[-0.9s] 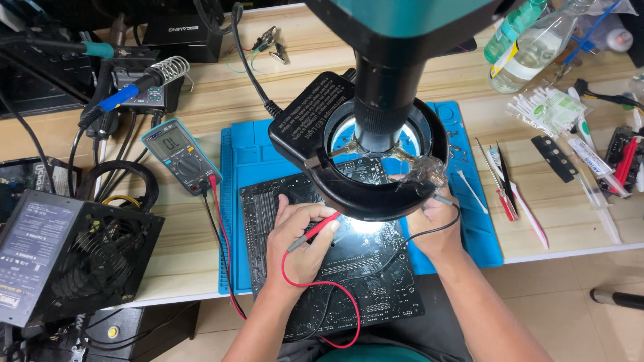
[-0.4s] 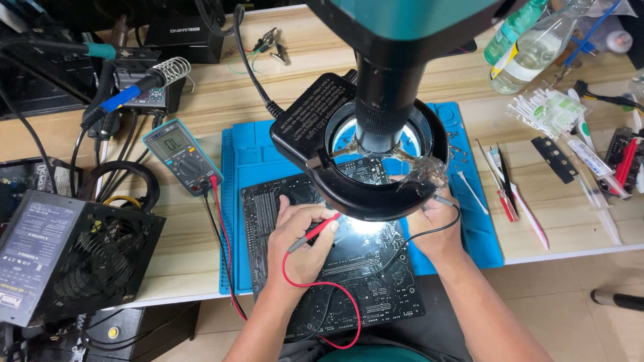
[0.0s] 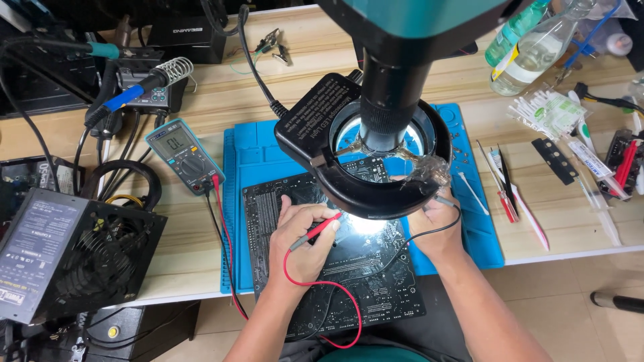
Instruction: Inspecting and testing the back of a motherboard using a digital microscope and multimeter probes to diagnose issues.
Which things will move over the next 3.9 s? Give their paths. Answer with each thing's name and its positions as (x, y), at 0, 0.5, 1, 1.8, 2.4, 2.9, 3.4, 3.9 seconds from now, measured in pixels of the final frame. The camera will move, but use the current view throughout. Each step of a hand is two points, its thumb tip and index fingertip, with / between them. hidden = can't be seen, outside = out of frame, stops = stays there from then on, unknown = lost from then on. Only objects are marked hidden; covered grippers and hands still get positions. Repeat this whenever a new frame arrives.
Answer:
red multimeter probe: (316, 230) (317, 230) (317, 230) (317, 230) (307, 234) (317, 348) outside outside
black multimeter probe: (435, 197) (435, 196) (433, 196) (434, 197) (431, 195) (470, 233) outside hidden
left hand: (336, 223)/(334, 217) (337, 223)/(335, 216) (336, 223)/(335, 215) (338, 223)/(335, 215) (324, 224)/(325, 214) (340, 343)/(338, 313) outside outside
right hand: (408, 183)/(402, 178) (411, 181)/(413, 174) (410, 183)/(414, 176) (410, 181)/(412, 176) (411, 190)/(408, 185) (445, 225)/(435, 213) outside (462, 354)/(435, 328)

